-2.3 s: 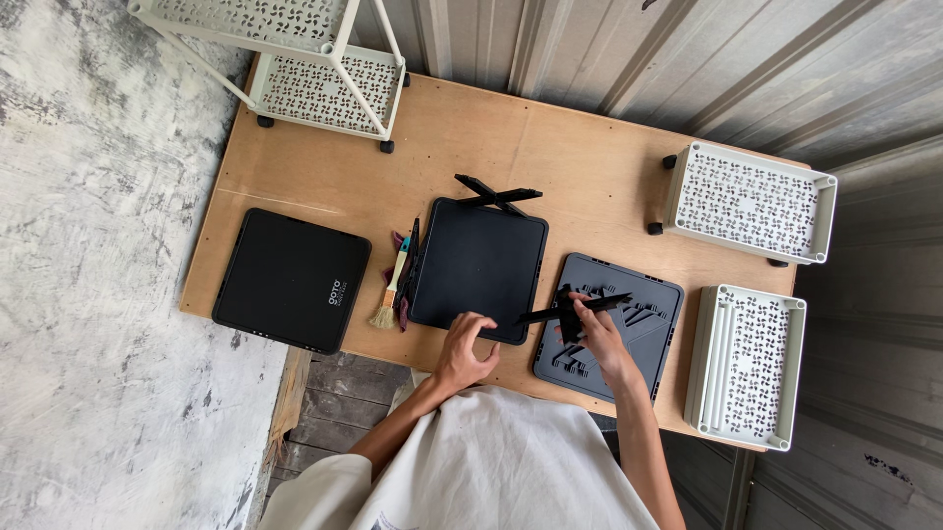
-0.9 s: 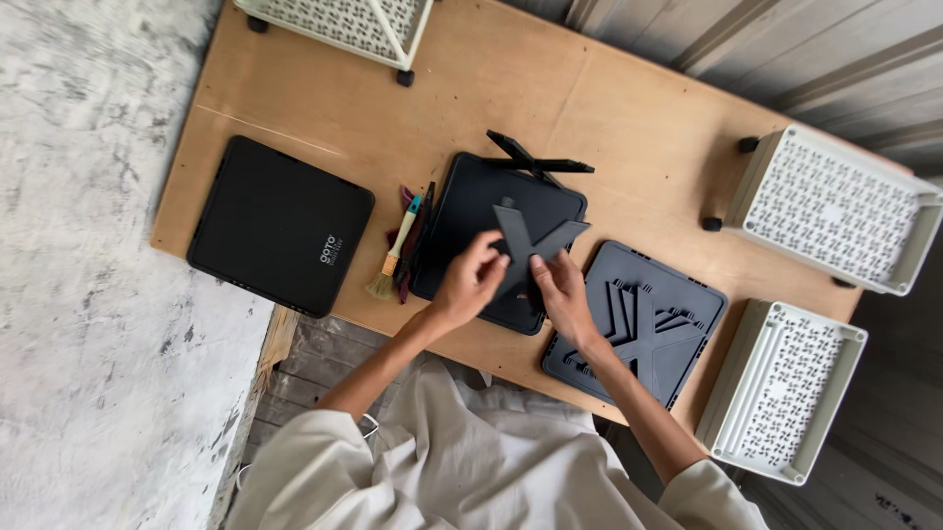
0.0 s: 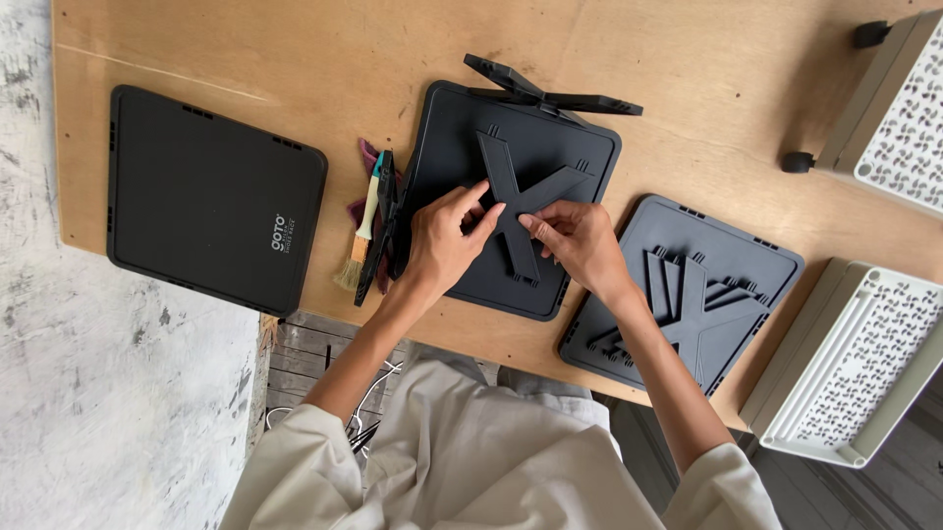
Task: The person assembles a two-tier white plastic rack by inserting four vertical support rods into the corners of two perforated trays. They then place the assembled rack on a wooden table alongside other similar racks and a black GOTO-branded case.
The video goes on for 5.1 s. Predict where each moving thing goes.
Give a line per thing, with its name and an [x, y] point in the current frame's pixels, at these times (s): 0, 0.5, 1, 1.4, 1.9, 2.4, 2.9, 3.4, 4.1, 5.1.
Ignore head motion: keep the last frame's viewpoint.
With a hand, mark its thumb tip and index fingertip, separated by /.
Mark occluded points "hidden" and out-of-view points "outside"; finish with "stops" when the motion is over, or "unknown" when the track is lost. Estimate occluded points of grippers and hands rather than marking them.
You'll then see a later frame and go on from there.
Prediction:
black X-shaped brace: [542, 100] [542, 100] [542, 100] [542, 100] [542, 100] [542, 100] [542, 100] [542, 100] [541, 72] outside
left hand: [502, 208]/[490, 179] [503, 195]/[492, 167] [500, 197]/[493, 183] [489, 242]/[488, 223] [483, 266]/[478, 241] [477, 280]/[476, 254] [477, 292]/[473, 261] [482, 292]/[478, 260] [527, 195]/[485, 112] [527, 196]/[486, 116]
right hand: [523, 222]/[528, 224] [528, 212]/[535, 216] [529, 215]/[535, 211] [548, 304]/[550, 284] [545, 332]/[550, 319] [553, 338]/[560, 320] [543, 316]/[565, 309] [547, 358]/[529, 325] [527, 95]/[537, 76] [550, 18]/[565, 10]

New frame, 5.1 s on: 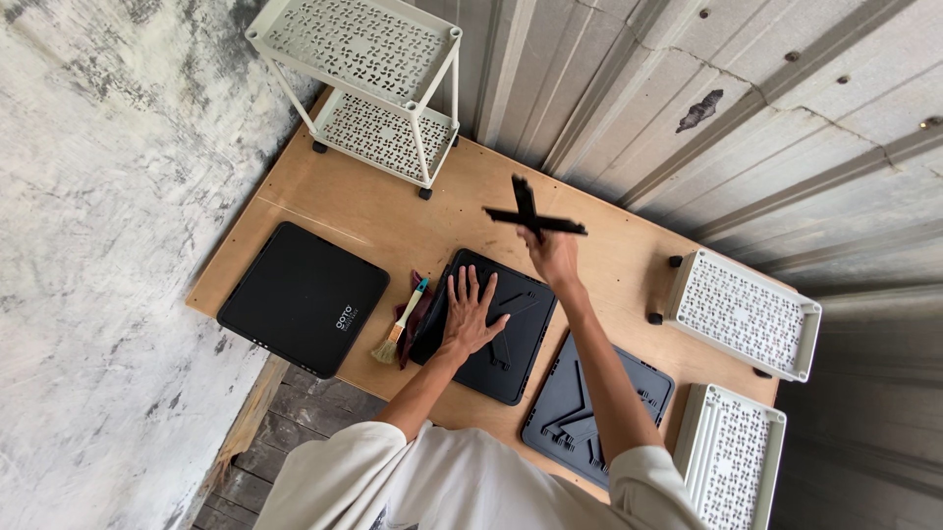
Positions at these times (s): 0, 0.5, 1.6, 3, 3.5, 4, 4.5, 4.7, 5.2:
black X-shaped brace: [530, 221] [553, 280] [505, 326] [493, 311] stops
left hand: [507, 313]/[491, 270] [505, 306]/[484, 264] [471, 341]/[465, 325] [421, 324]/[414, 308] [423, 327]/[414, 307] [430, 328]/[413, 307] stops
right hand: [522, 231]/[527, 231] [546, 294]/[539, 291] [502, 365]/[520, 342] [408, 322]/[426, 324] [417, 324]/[430, 316] [438, 305]/[425, 305] [434, 281]/[429, 305] [434, 281]/[431, 309] [423, 279]/[419, 307]

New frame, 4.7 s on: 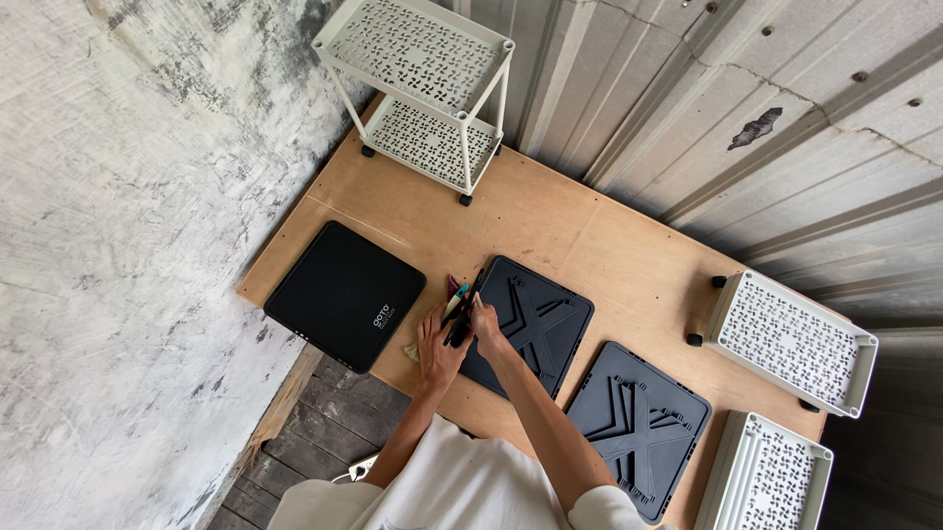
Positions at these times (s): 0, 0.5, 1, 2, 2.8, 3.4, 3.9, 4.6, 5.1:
black X-shaped brace: [466, 309] [459, 313] [548, 378] [551, 326] [560, 333] [560, 333] hidden hidden hidden
black square shelf panel: [635, 431] [635, 431] [635, 431] [635, 431] [642, 433] [645, 435] [552, 338] [544, 331] [516, 339]
stack of black X-shaped braces: [641, 437] [641, 437] [641, 437] [641, 437] [643, 440] [647, 441] [554, 338] [546, 335] [541, 340]
left hand: [470, 332]/[459, 315] [471, 331]/[458, 313] [498, 361]/[499, 321] [516, 352]/[508, 341] [616, 439]/[605, 394] [629, 449]/[620, 402] [528, 338]/[517, 306] [508, 322]/[499, 299] [310, 300]/[282, 290]
right hand: [477, 290]/[472, 317] [467, 287]/[460, 313] [549, 337]/[521, 371] [557, 351]/[565, 334] [701, 485]/[716, 483] [709, 489]/[717, 481] [609, 378]/[616, 370] [597, 370]/[612, 361] [406, 346]/[402, 331]

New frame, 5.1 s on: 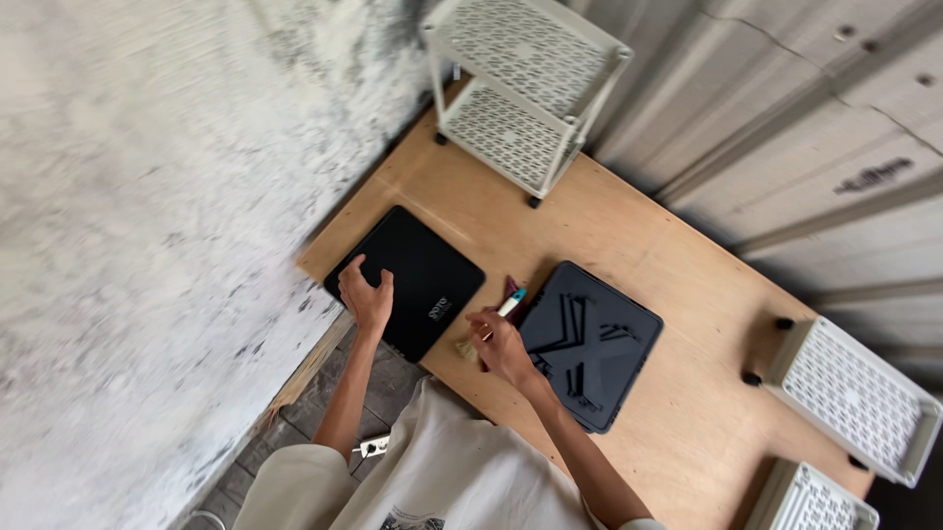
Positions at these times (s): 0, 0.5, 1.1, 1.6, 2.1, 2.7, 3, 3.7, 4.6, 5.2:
black GOTO-branded panel: [405, 281] [389, 287] [395, 275] [559, 302] [576, 336] [570, 333] [567, 335] [565, 333] [570, 338] [640, 292]
left hand: [387, 270]/[362, 255] [360, 338]/[325, 338] [359, 306]/[332, 299] [515, 298]/[506, 269] [552, 324]/[542, 292] [551, 315]/[531, 293] [556, 320]/[538, 289] [572, 312]/[538, 290] [581, 314]/[545, 291] [655, 267]/[617, 243]
right hand: [476, 330]/[473, 315] [427, 262]/[430, 243] [445, 256]/[447, 249] [619, 343]/[625, 337] [631, 390]/[637, 386] [655, 380]/[629, 395] [643, 373]/[623, 382] [636, 368]/[630, 369] [652, 369]/[647, 369] [723, 329]/[711, 330]

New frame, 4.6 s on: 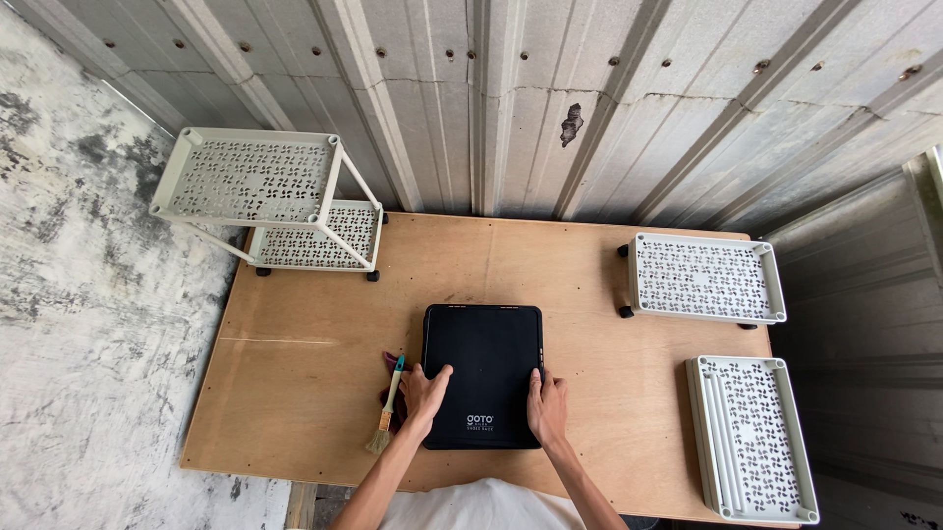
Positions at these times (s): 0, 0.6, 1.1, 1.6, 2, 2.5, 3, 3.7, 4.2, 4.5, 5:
black GOTO-branded panel: [482, 375] [512, 294] [506, 263] [504, 259] [494, 268] stops
two-tier white plastic rack: [281, 206] [281, 206] [281, 206] [281, 206] [281, 206] [250, 201] [233, 220] [520, 379] [538, 403] [545, 409] [535, 412]
left hand: [452, 367]/[417, 364] [482, 285]/[447, 282] [479, 250]/[447, 250] [469, 251]/[440, 245] [315, 268]/[294, 257] [107, 186]/[90, 192] [76, 244]/[84, 242] [407, 415]/[413, 380] [441, 428]/[455, 395] [441, 440]/[457, 409] [443, 476]/[450, 439]
right hand: [536, 371]/[541, 368] [566, 296]/[566, 298] [557, 260]/[555, 272] [554, 254]/[563, 257] [473, 248]/[473, 234] [291, 188]/[299, 194] [279, 209]/[283, 208] [647, 413]/[618, 390] [662, 447]/[638, 414] [689, 451]/[673, 426] [443, 491]/[442, 471]

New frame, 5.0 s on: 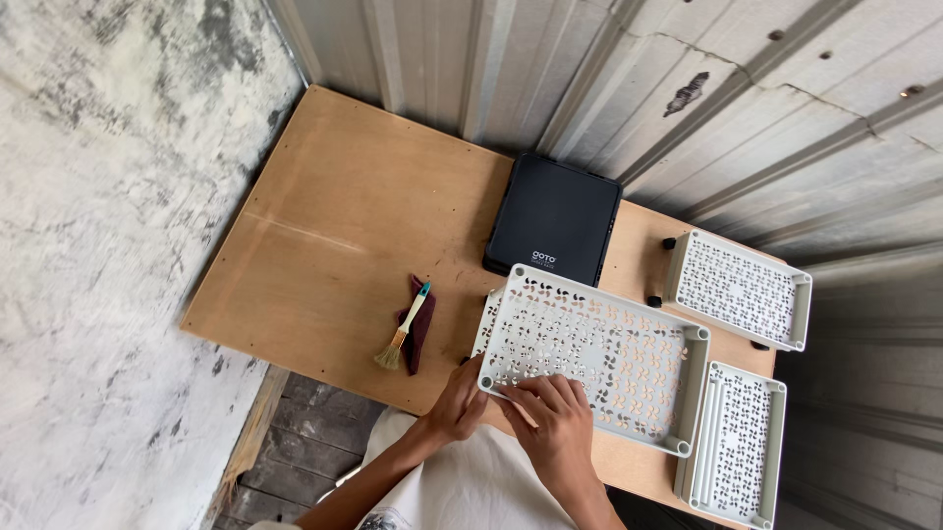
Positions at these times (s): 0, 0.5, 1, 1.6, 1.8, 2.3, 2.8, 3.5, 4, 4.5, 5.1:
two-tier white plastic rack: [581, 361] [574, 366] [573, 362] [569, 353] [564, 353] [561, 354] [568, 340] [664, 364] [644, 344] [651, 342] [696, 362]
left hand: [484, 391]/[496, 360] [491, 389]/[497, 385] [460, 385]/[481, 370] [513, 289]/[515, 268] [511, 287]/[514, 275] [504, 275]/[510, 282] [504, 279]/[514, 267] [674, 438]/[699, 403] [695, 428]/[722, 428] [713, 428]/[736, 421] [708, 436]/[728, 426]
right hand: [499, 403]/[504, 385] [490, 406]/[497, 396] [488, 407]/[499, 390] [524, 269]/[528, 254] [515, 273]/[519, 268] [538, 271]/[540, 268] [519, 260]/[524, 255] [708, 413]/[694, 389] [620, 392]/[617, 390] [614, 390]/[618, 396] [706, 343]/[723, 322]

